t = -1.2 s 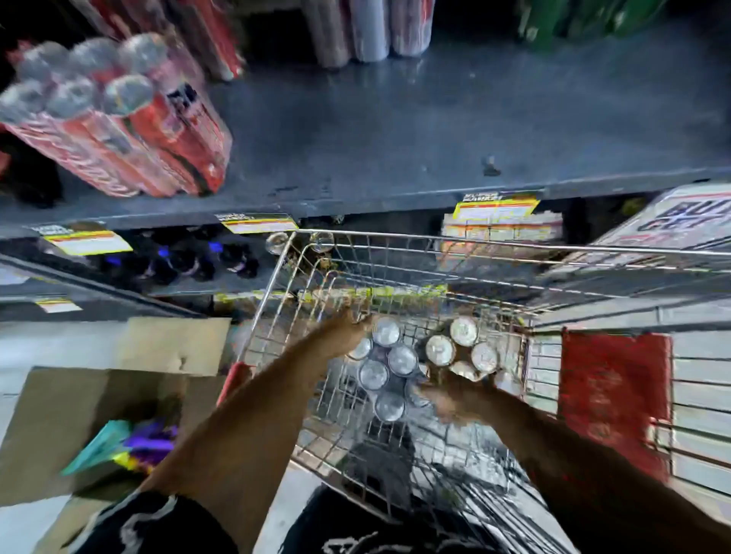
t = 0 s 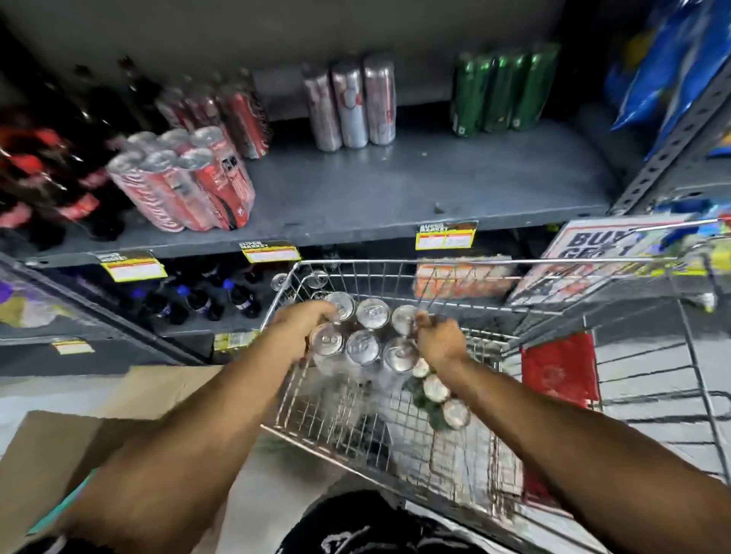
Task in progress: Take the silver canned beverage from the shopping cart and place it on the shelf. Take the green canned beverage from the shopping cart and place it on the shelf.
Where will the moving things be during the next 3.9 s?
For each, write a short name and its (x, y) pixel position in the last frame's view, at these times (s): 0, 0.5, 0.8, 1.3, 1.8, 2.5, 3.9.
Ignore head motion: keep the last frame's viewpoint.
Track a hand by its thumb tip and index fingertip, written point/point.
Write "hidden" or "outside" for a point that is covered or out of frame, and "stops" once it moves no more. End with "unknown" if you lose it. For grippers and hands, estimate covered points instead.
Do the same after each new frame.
six-pack of silver cans: (363, 340) (368, 206) (315, 163) (302, 167) stops
six-pack of green cans: (440, 394) (440, 394) (440, 394) (440, 394) (440, 394) (445, 389) (470, 214)
left hand: (347, 316)/(338, 322) (310, 152)/(296, 167) (241, 107)/(247, 143) (278, 125)/(259, 114) (414, 326)/(400, 302) (428, 352)/(421, 362) (419, 157)/(393, 166)
right hand: (423, 310)/(420, 332) (425, 111)/(428, 152) (369, 80)/(374, 112) (384, 106)/(388, 130) (461, 307)/(471, 300) (476, 396)/(473, 413) (551, 128)/(550, 141)

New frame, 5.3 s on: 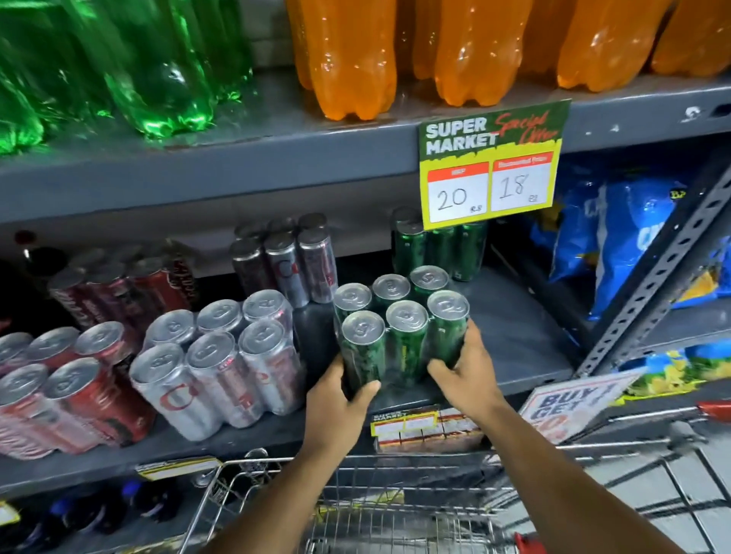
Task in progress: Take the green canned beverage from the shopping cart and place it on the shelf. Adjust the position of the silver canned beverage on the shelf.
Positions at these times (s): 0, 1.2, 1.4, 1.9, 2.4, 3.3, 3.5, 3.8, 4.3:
six-pack of silver cans: (219, 363) (219, 363) (219, 363) (219, 363) (219, 363) (227, 363) (243, 361) (289, 356) (287, 353)
six-pack of green cans: (400, 326) (490, 316) (491, 316) (493, 319) (490, 320) (482, 327) stops
left hand: (378, 382)/(359, 351) (466, 368)/(439, 348) (464, 368)/(439, 350) (463, 369)/(439, 351) (445, 376)/(426, 344) (199, 428)/(184, 409) (212, 414)/(198, 399) (252, 410)/(235, 395) (251, 408)/(233, 400)
right hand: (436, 363)/(445, 320) (514, 352)/(521, 317) (516, 352)/(523, 317) (520, 356)/(534, 319) (517, 358)/(542, 319) (258, 390)/(278, 351) (271, 392)/(288, 352) (313, 392)/(334, 350) (315, 386)/(335, 348)

